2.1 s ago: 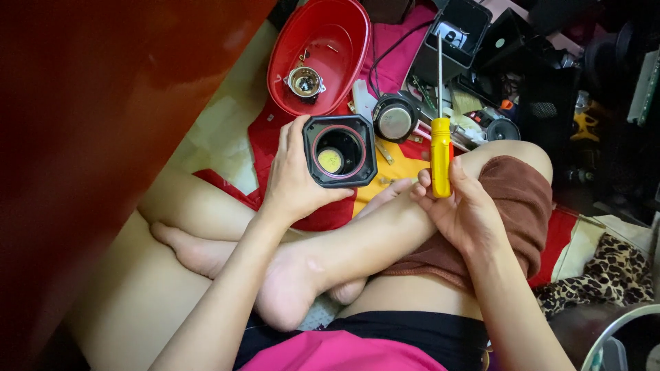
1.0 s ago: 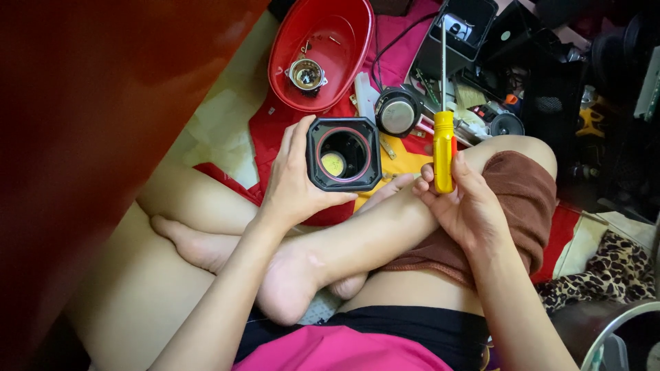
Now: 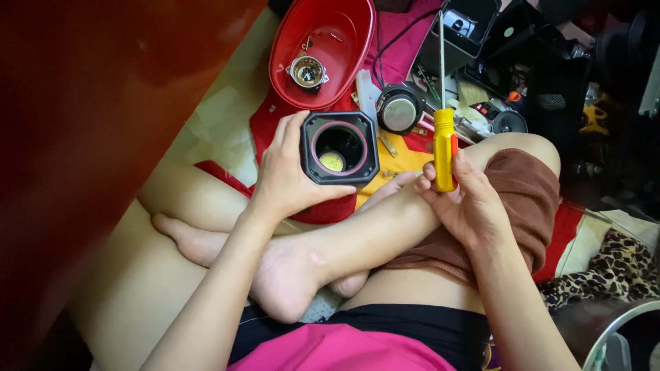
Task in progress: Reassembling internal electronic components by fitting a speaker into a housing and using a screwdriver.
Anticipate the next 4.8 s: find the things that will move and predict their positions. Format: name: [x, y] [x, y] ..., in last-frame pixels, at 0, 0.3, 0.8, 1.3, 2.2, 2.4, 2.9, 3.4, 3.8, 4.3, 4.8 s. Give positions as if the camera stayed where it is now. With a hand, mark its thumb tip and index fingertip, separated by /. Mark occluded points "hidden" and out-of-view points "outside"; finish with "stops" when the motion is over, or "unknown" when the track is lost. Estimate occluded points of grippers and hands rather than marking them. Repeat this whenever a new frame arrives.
yellow and red screwdriver: [444, 122] [447, 122] [443, 118] [410, 151] [329, 160] [334, 148] [343, 122] [307, 133] [322, 124] [327, 142] [324, 137]
left hand: [351, 192]/[312, 112] [349, 184]/[309, 106] [354, 195]/[318, 108] [357, 188]/[320, 99] [356, 188]/[325, 97] [354, 183]/[311, 100] [378, 128]/[368, 118] [351, 136]/[339, 138] [352, 135]/[343, 134] [362, 145]/[358, 131] [358, 149]/[346, 145]
right hand: [464, 150]/[440, 146] [466, 150]/[444, 150] [458, 147]/[438, 140] [431, 138]/[439, 122] [336, 160]/[333, 106] [336, 139]/[342, 116] [331, 136]/[371, 93] [308, 151]/[333, 113] [306, 133]/[356, 117] [306, 154]/[333, 128] [313, 157]/[344, 123]

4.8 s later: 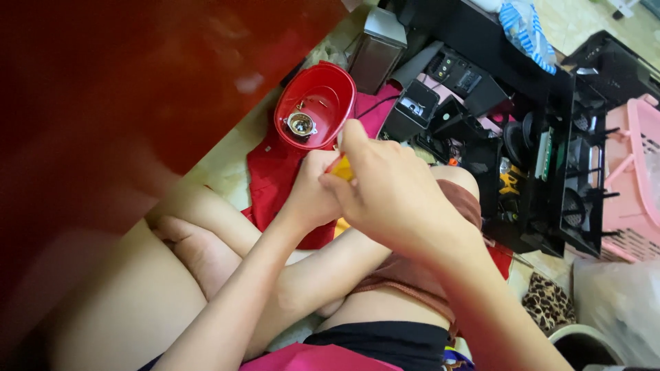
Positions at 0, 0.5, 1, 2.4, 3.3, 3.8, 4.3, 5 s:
black speaker housing: hidden hidden hidden [326, 192] [325, 193] [359, 195] stops
yellow and red screwdriver: [341, 168] [340, 167] [339, 166] [339, 143] [326, 142] [338, 137] [352, 130] [348, 128]
left hand: [357, 182]/[348, 179] [360, 176]/[348, 158] [358, 175]/[351, 164] [330, 195]/[302, 157] [334, 176]/[314, 147] [336, 159]/[337, 154] [332, 153]/[322, 147] [327, 160]/[314, 136]
right hand: [332, 182]/[356, 159] [330, 180]/[350, 154] [327, 175]/[355, 153] [357, 104]/[393, 127] [327, 107]/[357, 120] [316, 149]/[316, 147] [326, 150]/[329, 157] [328, 160]/[328, 152]

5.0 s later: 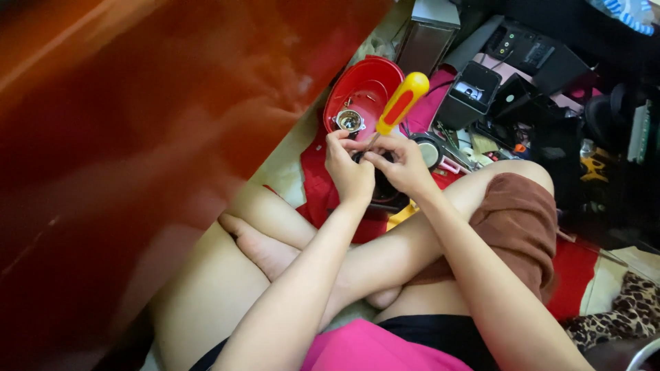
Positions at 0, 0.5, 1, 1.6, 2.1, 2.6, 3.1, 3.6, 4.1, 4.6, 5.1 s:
left hand: [366, 158]/[351, 134] [364, 156]/[357, 135] [364, 157]/[360, 141] [364, 157]/[361, 142] [372, 153]/[362, 139] [367, 154]/[362, 143] [372, 155]/[366, 140] [370, 159]/[366, 143] [383, 153]/[368, 146] [378, 152]/[369, 143] [370, 157]/[372, 142]

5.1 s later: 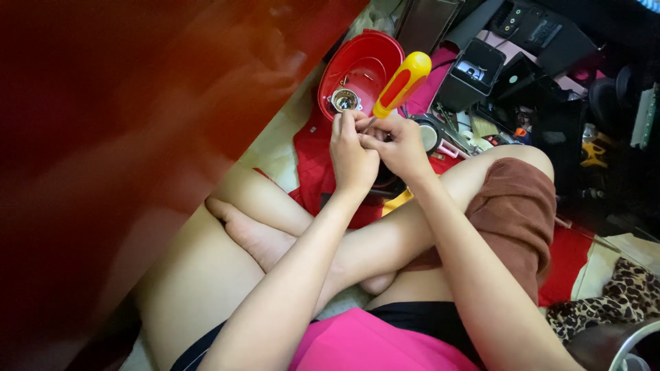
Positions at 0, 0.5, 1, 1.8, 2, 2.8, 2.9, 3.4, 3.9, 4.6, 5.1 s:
black speaker housing: [385, 179] [387, 165] [393, 168] [355, 162] stops
yellow and red screwdriver: [384, 107] [471, 49] [460, 83] [437, 98] [427, 93] [426, 94] [431, 91] [429, 100] [428, 98] [433, 98] [435, 99]
left hand: [367, 138]/[368, 121] [382, 141]/[381, 126] [398, 144]/[392, 132] [389, 120]/[392, 125] [433, 136]/[426, 118] [422, 118]/[426, 121] [420, 119]/[424, 123] [424, 119]/[427, 120] [423, 119]/[425, 117] stops
right hand: [354, 141]/[360, 133] [419, 102]/[417, 109] [402, 123]/[407, 124] [396, 135]/[407, 139] [406, 131]/[405, 133] [405, 120]/[407, 133] [409, 121]/[410, 134] [412, 123]/[410, 134] [411, 121]/[407, 132] stops

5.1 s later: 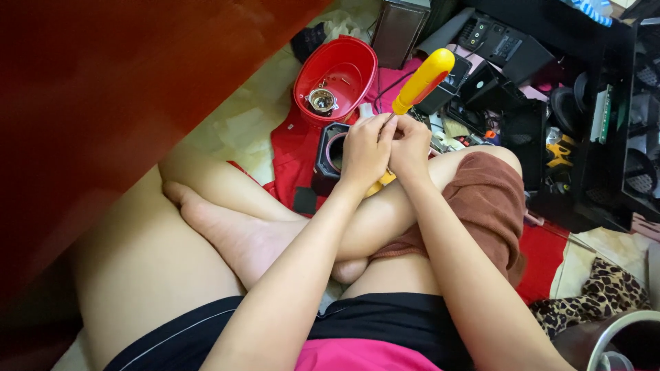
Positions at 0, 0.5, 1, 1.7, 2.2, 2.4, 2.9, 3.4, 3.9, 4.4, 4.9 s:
yellow and red screwdriver: [403, 104] [400, 102] [399, 95] [402, 97] [380, 64] [356, 73] [380, 77] [400, 91] [397, 96] [403, 99] [403, 90]
left hand: [394, 120]/[395, 118] [391, 120]/[396, 120] [390, 118]/[394, 120] [394, 119]/[396, 107] [385, 114]/[383, 113] [379, 110]/[375, 117] [388, 114]/[382, 114] [393, 119]/[391, 113] stops

